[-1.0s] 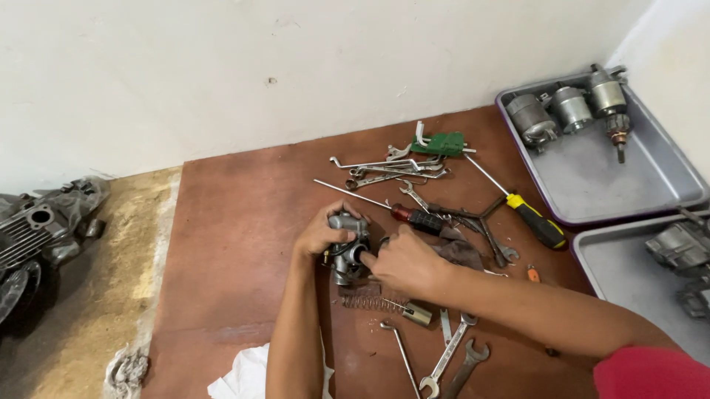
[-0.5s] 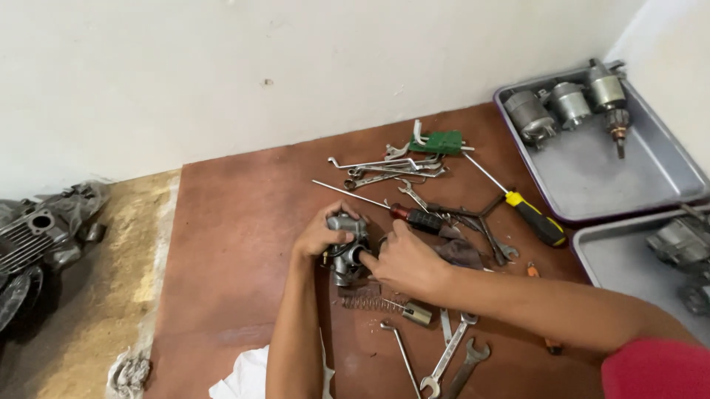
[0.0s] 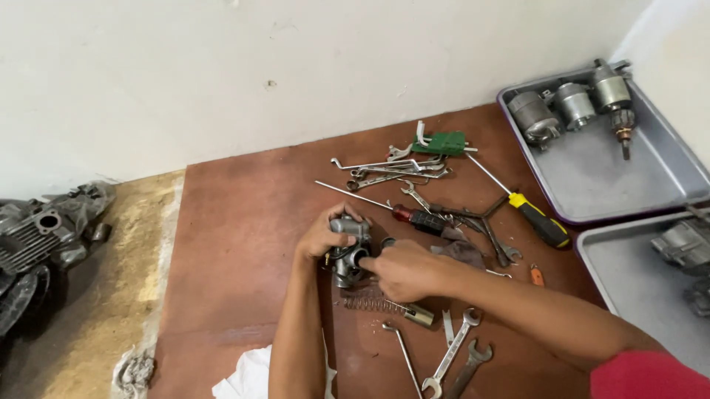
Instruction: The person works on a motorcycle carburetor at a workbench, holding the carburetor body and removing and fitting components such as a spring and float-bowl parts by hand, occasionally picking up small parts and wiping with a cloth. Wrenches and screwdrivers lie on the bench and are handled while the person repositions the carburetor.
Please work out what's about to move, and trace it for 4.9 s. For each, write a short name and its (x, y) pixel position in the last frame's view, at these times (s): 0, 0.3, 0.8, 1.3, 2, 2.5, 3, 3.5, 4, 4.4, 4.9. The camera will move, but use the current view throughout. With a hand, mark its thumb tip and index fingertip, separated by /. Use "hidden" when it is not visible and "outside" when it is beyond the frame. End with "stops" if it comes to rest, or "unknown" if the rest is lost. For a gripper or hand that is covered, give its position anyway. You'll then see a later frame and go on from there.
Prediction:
dirty brown cloth: (461, 254) (461, 254) (461, 254) (461, 254) (459, 243) (450, 227) (426, 251) (416, 271) (436, 260) (399, 277) hidden
right hand: (383, 281)/(373, 273) (374, 297)/(359, 281) (365, 292)/(352, 260) (368, 282)/(358, 268) (466, 227)/(466, 226) (467, 201)/(460, 199) (419, 249)/(431, 240) (430, 283)/(425, 250) (442, 244)/(446, 244) (401, 276)/(384, 266) (381, 269)/(372, 263)

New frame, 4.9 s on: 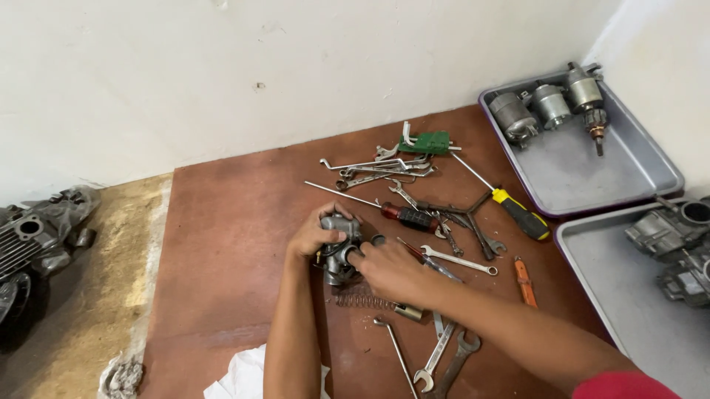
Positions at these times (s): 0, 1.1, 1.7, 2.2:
right hand: (372, 267)/(362, 261) (362, 283)/(352, 270) (376, 286)/(356, 273) (366, 263)/(372, 266)

